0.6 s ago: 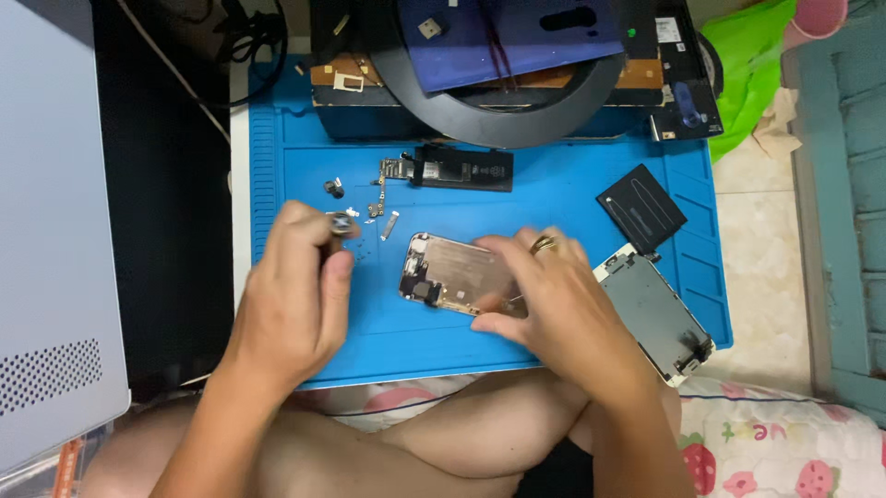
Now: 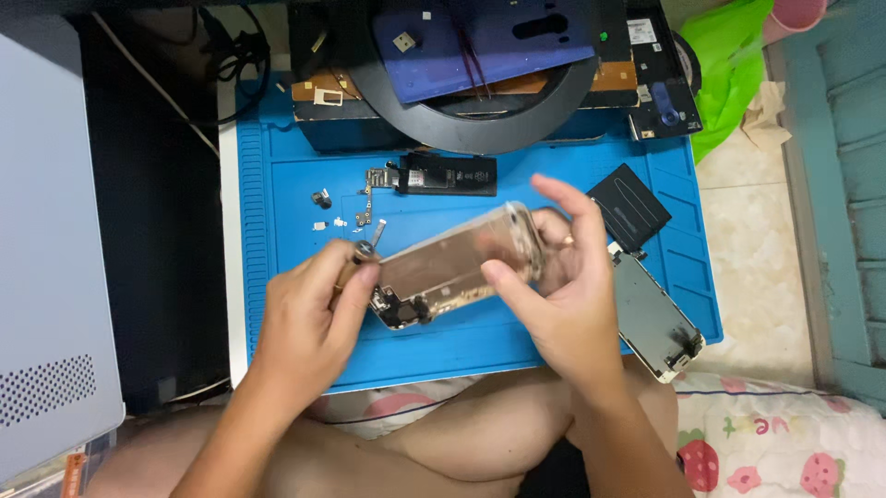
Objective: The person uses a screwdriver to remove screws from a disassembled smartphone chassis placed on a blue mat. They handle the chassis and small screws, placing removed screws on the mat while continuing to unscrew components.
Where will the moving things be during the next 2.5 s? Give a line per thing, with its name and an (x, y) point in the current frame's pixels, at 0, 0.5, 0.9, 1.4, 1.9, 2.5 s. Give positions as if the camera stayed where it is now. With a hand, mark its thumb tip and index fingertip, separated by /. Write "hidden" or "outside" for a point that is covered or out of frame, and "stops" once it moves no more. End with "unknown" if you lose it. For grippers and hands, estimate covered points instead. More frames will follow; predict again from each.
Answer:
gold smartphone chassis: (454, 267) (478, 280) (455, 312) (446, 316) (444, 287) (440, 281)
small precision screwdriver: (354, 263) (339, 255) (341, 257) (326, 253) (396, 307) (429, 320)
left hand: (369, 271)/(355, 293) (356, 266)/(360, 264) (351, 267)/(355, 262) (336, 261)/(343, 254) (413, 321)/(401, 305) (434, 360)/(414, 328)
right hand: (486, 264)/(531, 181) (505, 245)/(503, 208) (451, 274)/(442, 260) (443, 367)/(434, 268) (425, 310)/(462, 235) (489, 299)/(476, 299)

